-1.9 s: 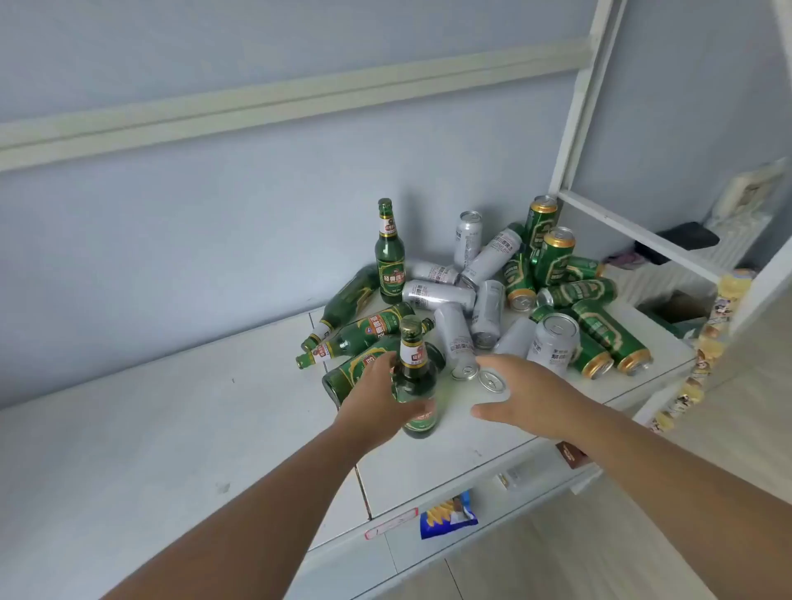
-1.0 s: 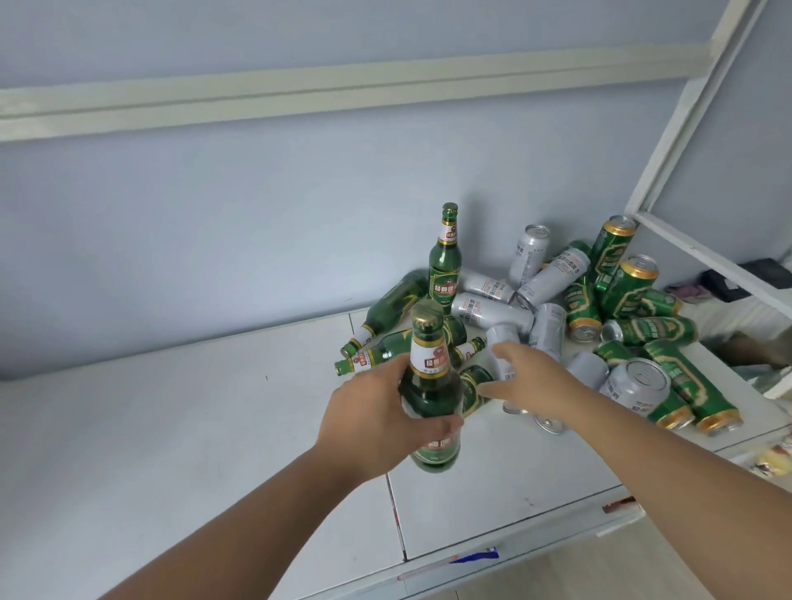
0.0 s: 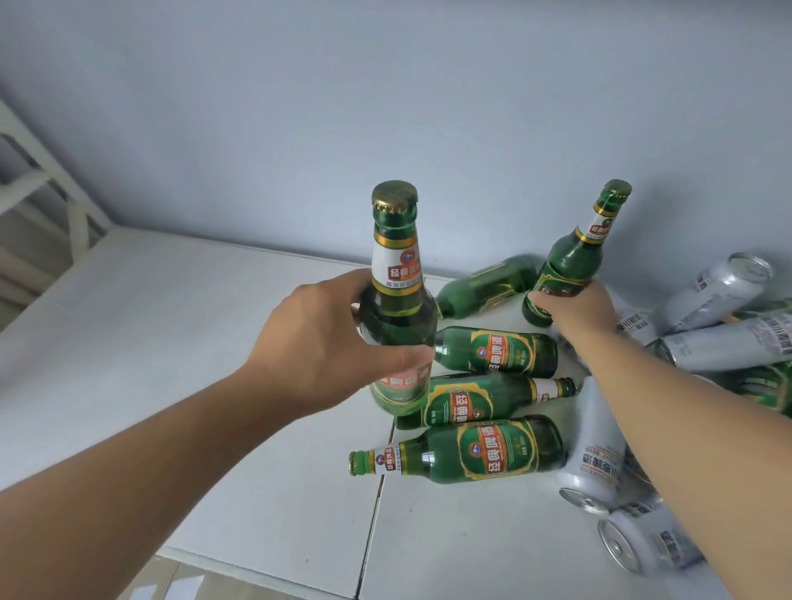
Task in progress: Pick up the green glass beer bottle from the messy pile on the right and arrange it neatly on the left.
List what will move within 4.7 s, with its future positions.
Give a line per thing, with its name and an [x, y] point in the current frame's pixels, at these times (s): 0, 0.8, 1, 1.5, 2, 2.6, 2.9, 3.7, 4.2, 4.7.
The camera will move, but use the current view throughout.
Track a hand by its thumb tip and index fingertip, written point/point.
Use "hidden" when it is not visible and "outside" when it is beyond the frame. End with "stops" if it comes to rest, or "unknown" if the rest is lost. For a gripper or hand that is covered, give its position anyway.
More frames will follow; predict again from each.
green glass beer bottle: [398, 315] [355, 207] [337, 188] [228, 155] outside outside outside [61, 173] [83, 186] [90, 192]
green glass beer bottle: [573, 260] [583, 236] [583, 222] [501, 213] [294, 252] [137, 240] [127, 215] [150, 194] [152, 204] [161, 201]
left hand: [427, 350]/[398, 304] [390, 235]/[357, 200] [371, 215]/[339, 180] [268, 177]/[236, 122] outside outside outside [66, 186]/[70, 159] [83, 199]/[92, 175] [89, 206]/[98, 179]
right hand: [527, 292]/[560, 288] [539, 275]/[570, 264] [536, 265]/[567, 255] [463, 268]/[494, 246] [267, 312]/[305, 285] [123, 304]/[168, 272] [113, 274]/[155, 251] [133, 238]/[170, 224] [138, 241]/[172, 229] [147, 241]/[181, 221]

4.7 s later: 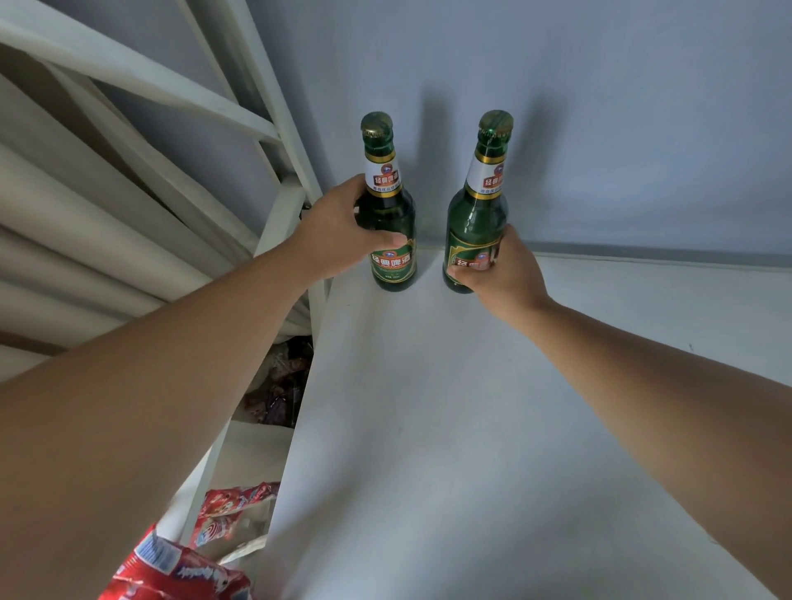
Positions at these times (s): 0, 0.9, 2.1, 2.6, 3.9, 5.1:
left hand: [402, 236]/[392, 191] [392, 233]/[366, 189] [532, 368]/[475, 308] [648, 439]/[591, 353] outside outside
right hand: [449, 270]/[475, 234] [440, 277]/[466, 251] [636, 370]/[653, 291] [786, 448]/outside outside outside

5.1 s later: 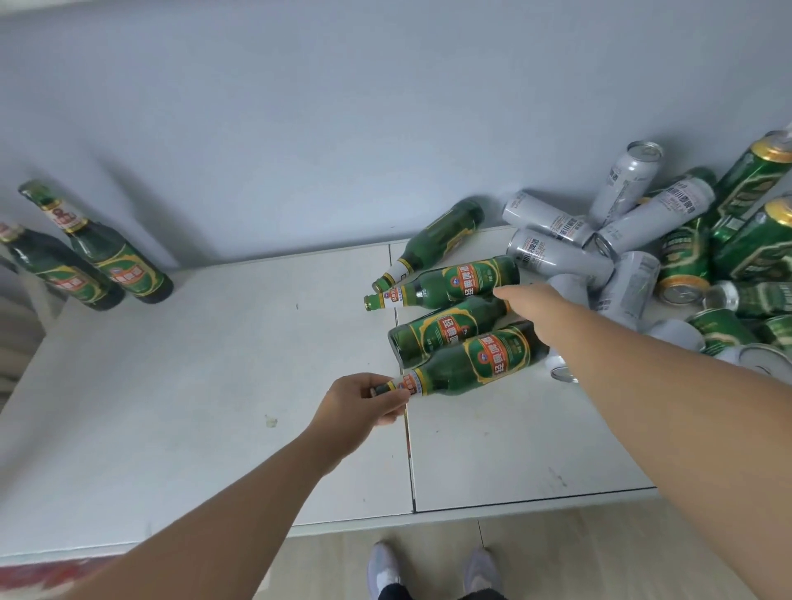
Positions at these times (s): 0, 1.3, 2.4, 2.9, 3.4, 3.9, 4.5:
green glass beer bottle: [470, 364] [381, 367] [370, 384] [248, 411] outside outside outside
green glass beer bottle: [452, 327] [471, 320] [450, 313] [351, 334] [178, 384] [88, 374] [75, 305]
left hand: [405, 392]/[401, 395] [365, 325]/[362, 317] [350, 301]/[355, 295] [222, 318]/[226, 311] outside outside outside
right hand: [492, 289]/[512, 302] [445, 312]/[474, 335] [426, 353]/[458, 322] [340, 378]/[373, 332] [190, 425]/[226, 373] [109, 414]/[149, 365] [94, 348]/[127, 308]

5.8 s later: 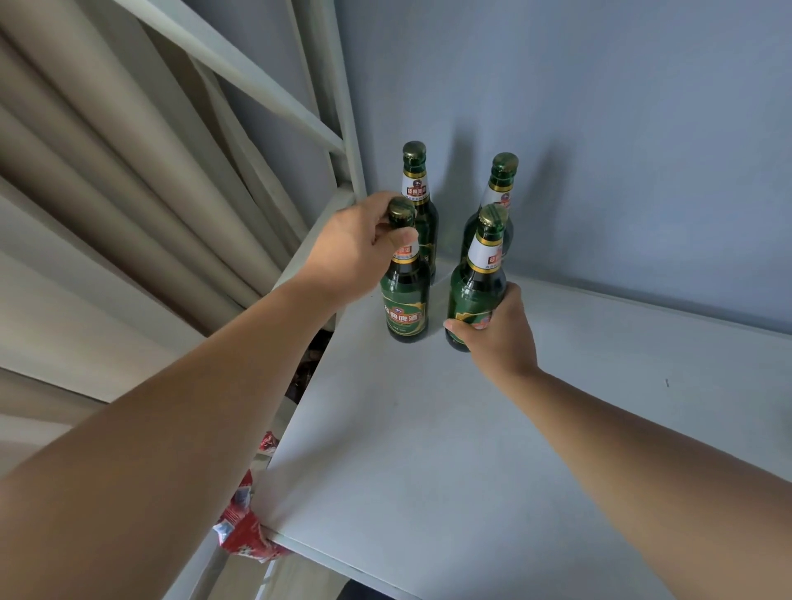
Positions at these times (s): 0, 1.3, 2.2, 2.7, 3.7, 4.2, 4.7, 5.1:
green glass beer bottle: [478, 285] [475, 285] [471, 305] stops
left hand: [409, 228]/[410, 209] [412, 224]/[411, 211] [426, 327]/[396, 283] [586, 429]/[542, 360] outside outside outside outside
right hand: [445, 322]/[484, 293] [445, 317]/[484, 290] [496, 372]/[545, 330] [607, 492]/[649, 438] outside outside outside outside

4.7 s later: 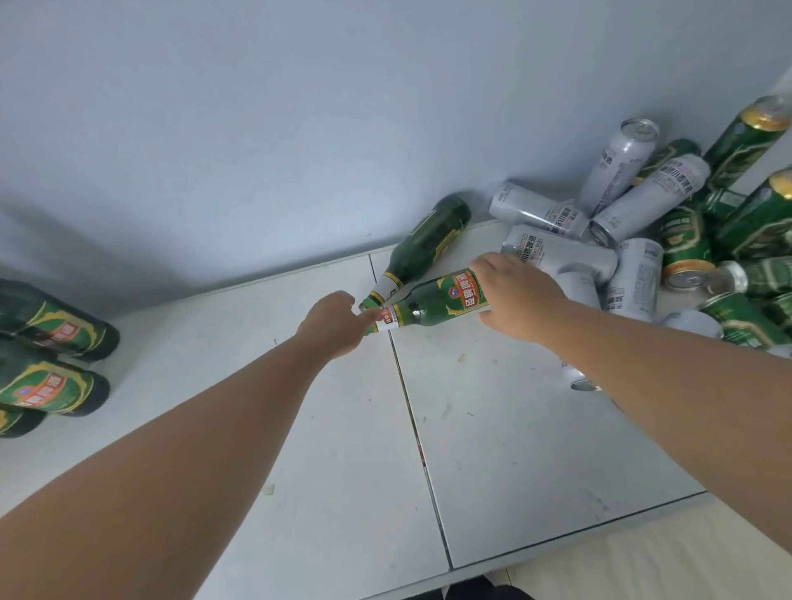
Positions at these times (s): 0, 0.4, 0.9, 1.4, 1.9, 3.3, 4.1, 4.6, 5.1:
green glass beer bottle: [438, 299] [441, 302] [442, 306] [443, 307] [455, 295] [330, 266] [186, 348] [109, 347] [49, 377]
green glass beer bottle: [418, 250] [418, 250] [419, 244] [413, 223] [393, 223] [182, 355] outside outside outside
left hand: [377, 305]/[350, 301] [381, 295]/[372, 308] [375, 281]/[371, 298] [369, 222]/[363, 229] [362, 159]/[346, 167] [84, 261]/[58, 273] outside outside outside
right hand: [477, 317]/[477, 271] [485, 305]/[473, 264] [480, 311]/[468, 268] [489, 312]/[481, 275] [504, 322]/[506, 278] [305, 369]/[343, 332] [121, 481]/[175, 425] [50, 476]/[102, 413] outside/[17, 440]

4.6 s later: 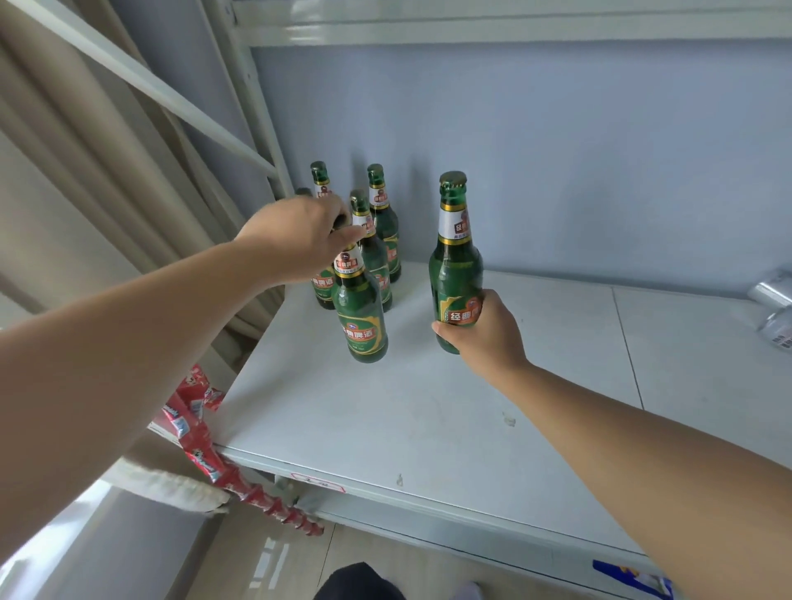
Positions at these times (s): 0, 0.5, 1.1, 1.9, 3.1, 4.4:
green glass beer bottle: [455, 268] [371, 266] [336, 270] [340, 287] [335, 286] [330, 285]
green glass beer bottle: [356, 297] [280, 276] [261, 280] [263, 280] [262, 282] [270, 278]
left hand: [362, 225]/[333, 234] [299, 220]/[276, 228] [288, 234]/[271, 237] [287, 236]/[275, 242] [287, 243]/[278, 236] [295, 249]/[285, 243]
right hand: [434, 324]/[464, 303] [365, 318]/[394, 300] [341, 320]/[366, 300] [336, 328]/[370, 315] [339, 327]/[362, 316] [337, 319]/[364, 299]

